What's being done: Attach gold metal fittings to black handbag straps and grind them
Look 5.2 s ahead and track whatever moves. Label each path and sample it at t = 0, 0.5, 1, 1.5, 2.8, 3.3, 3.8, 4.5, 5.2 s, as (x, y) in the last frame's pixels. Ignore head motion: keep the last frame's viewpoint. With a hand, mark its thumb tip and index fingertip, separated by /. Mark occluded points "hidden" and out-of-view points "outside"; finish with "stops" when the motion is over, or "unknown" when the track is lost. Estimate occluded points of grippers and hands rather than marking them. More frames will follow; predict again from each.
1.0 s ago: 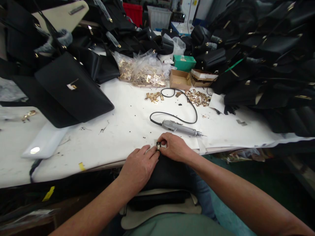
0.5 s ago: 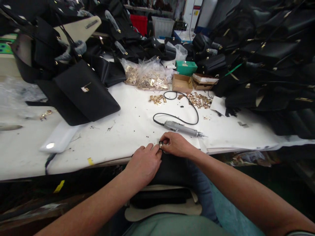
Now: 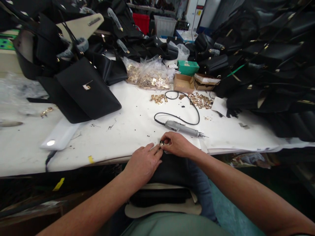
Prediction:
black handbag: (167, 177) (168, 178) (167, 177) (167, 178) hidden hidden (171, 159) (166, 178) (165, 177)
gold metal backing plate: hidden hidden hidden hidden hidden hidden (185, 93) (161, 142) (161, 145)
right hand: (163, 147)/(162, 143) (163, 147)/(162, 142) (165, 148)/(162, 143) (164, 148)/(163, 142) (173, 124)/(169, 123) (178, 98)/(180, 96) (185, 92)/(182, 96) (163, 142)/(161, 144) (162, 142)/(161, 144)

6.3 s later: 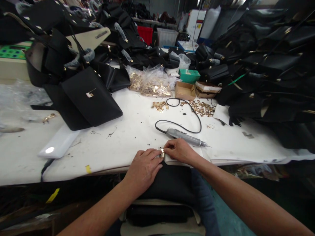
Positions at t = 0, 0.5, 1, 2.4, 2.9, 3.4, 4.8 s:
black handbag: (166, 189) (166, 189) (167, 189) hidden hidden (177, 175) (168, 197)
gray corded electric rotary tool: (185, 138) (185, 138) (185, 138) (253, 108) (244, 107) (245, 106) (181, 147)
right hand: (166, 150)/(164, 153) (165, 150)/(162, 153) (165, 151)/(162, 153) (238, 103)/(234, 107) (230, 100)/(228, 105) (229, 99)/(228, 105) (178, 130)/(178, 135)

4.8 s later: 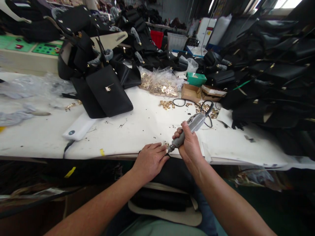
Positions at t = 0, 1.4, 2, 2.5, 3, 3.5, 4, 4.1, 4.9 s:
black handbag: (170, 182) (169, 180) (171, 176) (176, 171) (178, 170) (178, 169) stops
gray corded electric rotary tool: (187, 132) (181, 123) (173, 123) (212, 114) (232, 110) (228, 110) (231, 110) (234, 108) (234, 110)
right hand: (184, 122)/(183, 128) (169, 121)/(170, 126) (161, 127)/(168, 132) (200, 110)/(196, 117) (223, 104)/(220, 112) (219, 103)/(217, 110) (225, 102)/(223, 110) (227, 101)/(225, 109) (227, 104)/(226, 109)

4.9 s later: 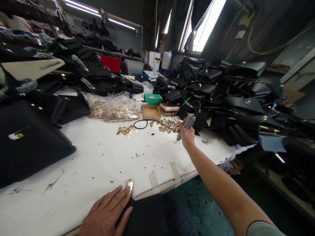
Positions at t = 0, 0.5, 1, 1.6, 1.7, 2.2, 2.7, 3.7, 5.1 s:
black handbag: (147, 217) (142, 230) outside outside outside outside stops
gray corded electric rotary tool: (186, 127) (174, 135) (162, 142) (162, 143) (162, 143) (146, 164) (143, 168) stops
gold metal backing plate: (130, 187) (130, 189) (128, 192) stops
left hand: (131, 211)/(133, 191) (129, 209)/(133, 194) (128, 211)/(133, 197) stops
right hand: (179, 122)/(181, 126) (166, 129)/(167, 134) (154, 135)/(156, 141) (154, 137)/(156, 141) (154, 137)/(156, 141) (138, 155)/(141, 160) (135, 159)/(138, 165) (136, 158)/(139, 164) (133, 163)/(138, 168)

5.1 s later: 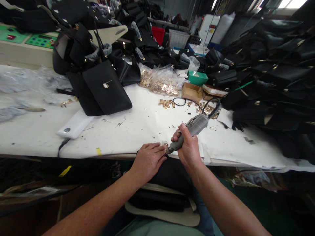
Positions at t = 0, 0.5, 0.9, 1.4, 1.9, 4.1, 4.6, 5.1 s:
black handbag: (166, 182) (166, 181) (166, 182) (167, 183) (166, 184) hidden outside outside
gray corded electric rotary tool: (188, 132) (194, 129) (190, 129) (177, 129) (175, 130) (181, 132) stops
right hand: (182, 124)/(181, 131) (186, 122)/(186, 129) (180, 123)/(179, 127) (162, 134)/(167, 138) (160, 134)/(165, 139) outside (233, 135)/(231, 136) (226, 139)/(224, 139)

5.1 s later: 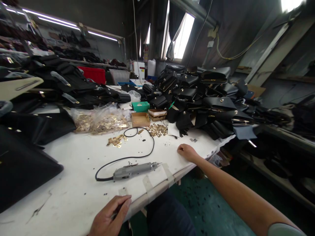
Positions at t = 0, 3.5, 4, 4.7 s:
black handbag: (21, 167) (21, 167) (33, 208) hidden
left hand: (130, 202)/(131, 199) outside unknown

